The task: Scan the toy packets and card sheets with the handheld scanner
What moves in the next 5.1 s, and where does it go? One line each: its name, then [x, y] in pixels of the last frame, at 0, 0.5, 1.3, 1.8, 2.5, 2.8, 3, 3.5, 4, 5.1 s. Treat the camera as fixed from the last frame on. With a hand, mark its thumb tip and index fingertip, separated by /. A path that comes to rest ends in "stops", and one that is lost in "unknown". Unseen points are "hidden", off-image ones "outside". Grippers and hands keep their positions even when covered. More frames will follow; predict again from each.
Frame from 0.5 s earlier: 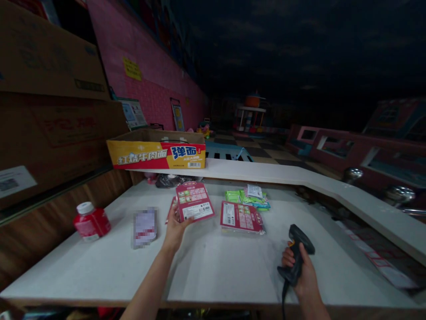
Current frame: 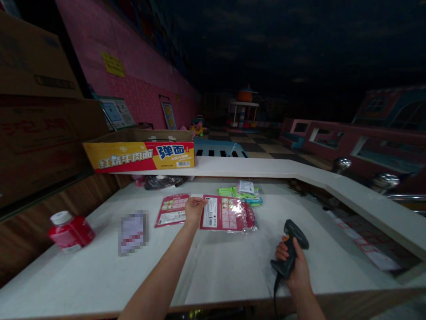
black handheld barcode scanner: [293, 244] [293, 243] [294, 248] [293, 248] [225, 250] [217, 246] [216, 245] [254, 241] [290, 244] [292, 241]
pink toy card packet: [218, 213] [227, 217] [233, 216] stops
pink toy card packet: [173, 210] [173, 210] [176, 212] [189, 214] [185, 208] [185, 208] [186, 208] [183, 209] [197, 199] [230, 212]
left hand: [208, 199]/[201, 200] [228, 231]/[226, 218] [180, 221]/[171, 215] [185, 225]/[172, 220] [174, 221]/[171, 220] [173, 221]/[170, 220] [173, 221]/[170, 220] [172, 219]/[167, 218] [184, 203]/[184, 202] [232, 226]/[230, 214]
right hand: [291, 238]/[286, 240] [292, 238]/[286, 240] [292, 243]/[288, 246] [291, 243]/[288, 246] [217, 251]/[219, 255] [207, 247]/[213, 259] [206, 246]/[213, 256] [247, 237]/[247, 241] [289, 238]/[285, 240] [289, 235]/[284, 238]

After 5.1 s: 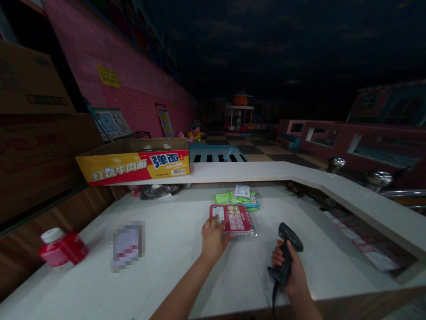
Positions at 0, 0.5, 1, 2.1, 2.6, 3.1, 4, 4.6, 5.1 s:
black handheld barcode scanner: [288, 247] [286, 247] [286, 249] [219, 248] [237, 248] [282, 250] [283, 247] [273, 249] [223, 251]
pink toy card packet: [230, 223] [230, 223] [230, 223] [230, 223] [230, 223] [230, 223] [226, 220] [188, 211] [185, 213]
pink toy card packet: [228, 219] [227, 220] [212, 224] [170, 213] [162, 226] [163, 226] [155, 221] stops
left hand: [229, 234]/[227, 222] [219, 217]/[206, 209] [202, 221]/[201, 220] [185, 231]/[183, 225] [172, 229]/[178, 237] [186, 241]/[185, 232] [212, 217]/[205, 212] [188, 230]/[185, 223] [186, 235]/[183, 231]
right hand: [285, 241]/[281, 245] [284, 240]/[280, 243] [283, 241]/[279, 244] [208, 247]/[214, 255] [228, 245]/[230, 251] [280, 246]/[273, 244] [280, 242]/[275, 244] [269, 243]/[265, 245] [212, 250]/[217, 259]

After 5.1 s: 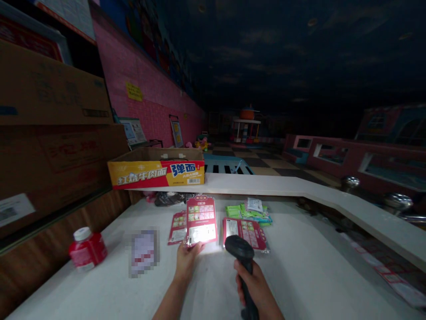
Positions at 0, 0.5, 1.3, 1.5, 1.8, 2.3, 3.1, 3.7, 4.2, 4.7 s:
black handheld barcode scanner: [243, 261] [250, 262] [288, 259] [297, 266] [299, 266] [296, 262] [296, 264] [253, 261] [236, 258] [275, 259]
pink toy card packet: [201, 220] [196, 222] [187, 232] [187, 230] [184, 227] stops
pink toy card packet: [243, 233] [243, 233] [243, 233] [243, 233] [243, 233] [243, 233] [232, 231] [206, 217] [204, 217] [199, 221]
left hand: [203, 243]/[200, 239] [197, 241]/[193, 234] [188, 241]/[188, 248] [195, 243]/[196, 239] [193, 239]/[191, 233] [213, 232]/[215, 227] [218, 225]/[217, 225] [206, 239]/[202, 233] [206, 240]/[204, 234] [200, 239]/[194, 235]
right hand: [234, 259]/[236, 271] [242, 257]/[242, 267] [283, 254]/[278, 257] [295, 261]/[289, 264] [297, 262]/[294, 267] [294, 255]/[289, 259] [295, 258]/[289, 261] [246, 260]/[244, 267] [228, 255]/[230, 272] [271, 254]/[266, 259]

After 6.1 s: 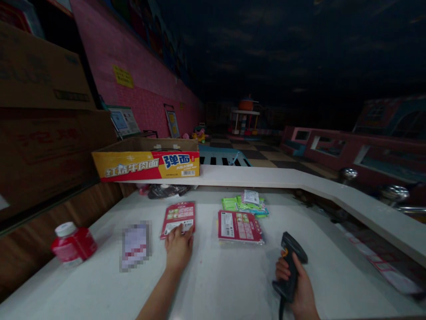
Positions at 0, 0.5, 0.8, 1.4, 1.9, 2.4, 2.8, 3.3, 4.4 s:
black handheld barcode scanner: [292, 258] [293, 259] [294, 259] [291, 259] [242, 257] [238, 249] [278, 255] [292, 262] [292, 260]
pink toy card packet: [238, 226] [238, 226] [237, 225] [208, 212] [200, 212] [199, 212] [196, 214] [178, 221] [180, 220]
left hand: [189, 237]/[192, 227] [225, 220]/[216, 210] [225, 226]/[214, 215] [208, 232]/[204, 224] [204, 235]/[201, 226] [203, 235]/[200, 225] [198, 233]/[194, 227] [183, 227]/[179, 229] [189, 236]/[188, 232]
right hand: [291, 255]/[286, 256] [292, 253]/[286, 255] [293, 253]/[286, 256] [289, 253]/[284, 255] [233, 253]/[234, 259] [230, 244]/[233, 253] [272, 251]/[268, 252] [291, 258]/[287, 256] [291, 258]/[287, 257]

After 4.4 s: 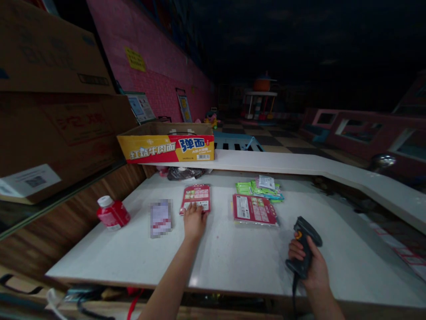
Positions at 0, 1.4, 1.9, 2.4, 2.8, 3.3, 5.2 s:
black handheld barcode scanner: [306, 241] [305, 241] [269, 233] [258, 231] [284, 235] [304, 239] [303, 237]
pink toy card packet: [253, 209] [239, 202] [220, 192] [218, 193] [218, 192] [196, 196] [193, 198]
pink toy card packet: hidden [254, 210] [254, 210] [254, 210] [254, 210] [254, 210] [245, 208]
left hand: [205, 213]/[204, 209] [225, 210]/[224, 206] [224, 213]/[220, 206] [223, 214]/[219, 206] [222, 213]/[219, 208] [201, 206]/[198, 207] [230, 203]/[227, 204]
right hand: [305, 238]/[301, 238] [304, 236]/[298, 236] [264, 227]/[261, 231] [249, 227]/[250, 234] [279, 230]/[275, 234] [304, 237]/[299, 238] [303, 231]/[296, 232]

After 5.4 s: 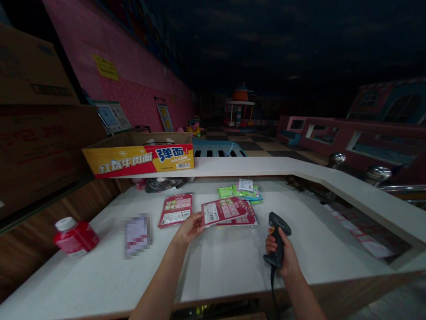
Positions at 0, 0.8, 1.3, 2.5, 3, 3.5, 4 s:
black handheld barcode scanner: [278, 234] [234, 236] [239, 231] [276, 236] stops
pink toy card packet: [221, 211] [198, 199] [199, 199] [176, 212] stops
right hand: [277, 229]/[273, 231] [228, 232]/[228, 239] [233, 227]/[233, 235] [275, 233]/[272, 235] [275, 233]/[272, 234] [275, 230]/[271, 233] [275, 228]/[270, 232]

